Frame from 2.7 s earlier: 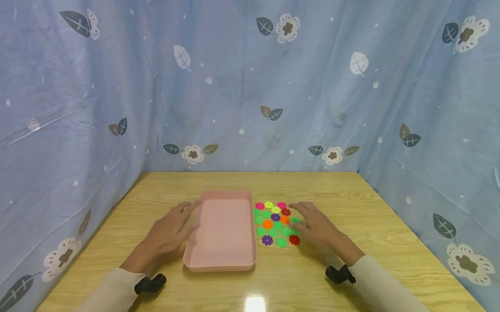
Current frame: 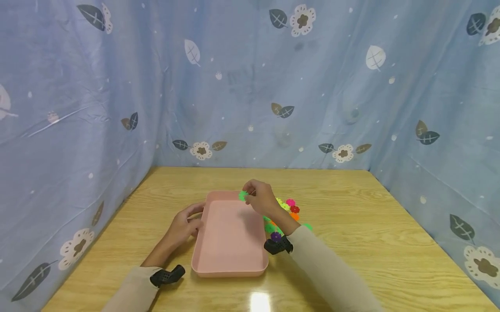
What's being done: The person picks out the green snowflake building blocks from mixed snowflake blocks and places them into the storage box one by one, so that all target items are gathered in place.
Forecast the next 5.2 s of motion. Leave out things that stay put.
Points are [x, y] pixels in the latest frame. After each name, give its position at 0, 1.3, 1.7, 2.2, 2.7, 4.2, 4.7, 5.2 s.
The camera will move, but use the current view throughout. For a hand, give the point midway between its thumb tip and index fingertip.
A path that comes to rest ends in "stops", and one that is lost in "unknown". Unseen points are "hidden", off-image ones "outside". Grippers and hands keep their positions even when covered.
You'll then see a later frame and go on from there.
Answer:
green snowflake block: [244, 196] [218, 201] [215, 205] [212, 209] stops
right hand: [244, 195] [219, 200] [217, 203] [214, 209] [212, 208] [228, 185] [243, 187] [258, 187]

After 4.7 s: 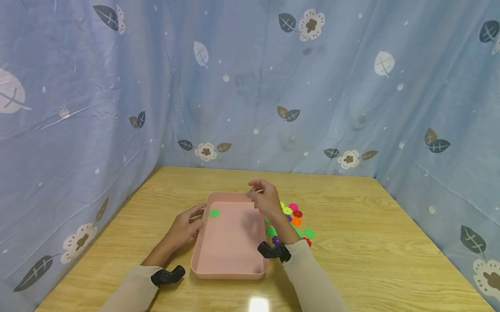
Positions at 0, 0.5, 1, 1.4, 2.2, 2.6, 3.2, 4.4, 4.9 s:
green snowflake block: [269, 213] [269, 213] [269, 213] [269, 213] [269, 213] [269, 210] [271, 199] [248, 185] [236, 185]
right hand: [248, 189] [263, 190] [268, 202] [268, 209] [268, 214] [269, 213] [270, 200] [249, 184] [237, 185]

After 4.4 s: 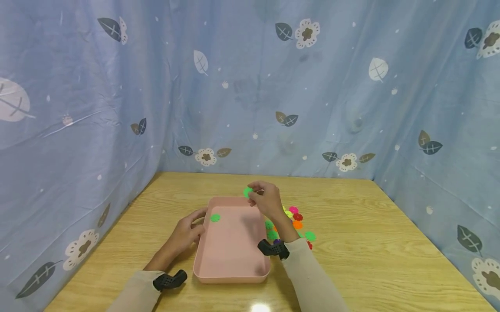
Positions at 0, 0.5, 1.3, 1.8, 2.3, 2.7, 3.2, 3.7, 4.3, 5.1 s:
green snowflake block: [248, 192] [236, 193] [228, 204] [227, 212] [227, 216] stops
right hand: [249, 191] [237, 192] [228, 203] [228, 212] [229, 215] [229, 214] [227, 216] [227, 220] stops

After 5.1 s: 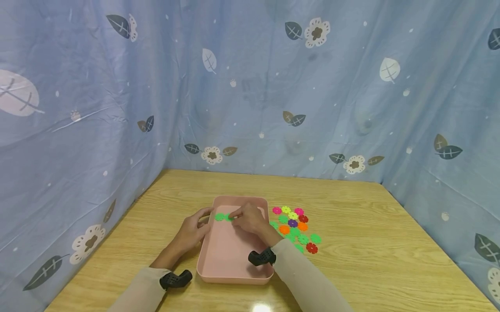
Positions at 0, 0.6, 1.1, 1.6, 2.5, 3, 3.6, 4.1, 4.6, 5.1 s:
green snowflake block: [284, 219] [284, 219] [284, 219] [284, 219] [284, 219] [284, 219] [283, 219] [282, 218] [272, 204] [253, 204]
right hand: [231, 221] [231, 215] [235, 211] [243, 206] [274, 208] [281, 216] [282, 220] [283, 218] [273, 203] [252, 201]

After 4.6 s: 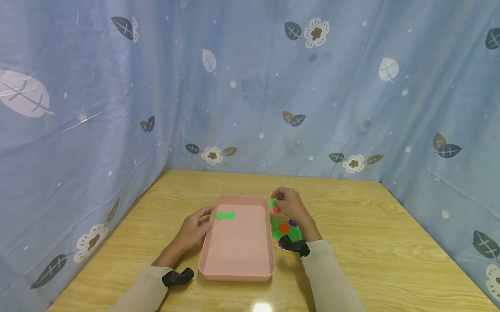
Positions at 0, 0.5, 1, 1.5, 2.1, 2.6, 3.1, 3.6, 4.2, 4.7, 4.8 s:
green snowflake block: [273, 203] [254, 203] [239, 208] [242, 212] [241, 215] stops
right hand: [274, 202] [253, 200] [239, 206] [242, 211] [241, 214] stops

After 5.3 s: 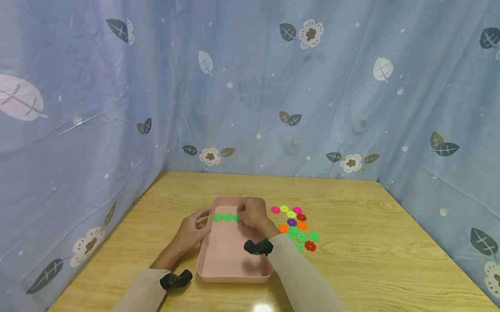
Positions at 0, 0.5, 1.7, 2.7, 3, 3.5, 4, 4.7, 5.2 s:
right hand: [239, 216] [239, 215] [233, 210] [260, 202] [265, 205] [268, 215] [271, 224] [272, 225] [273, 212]

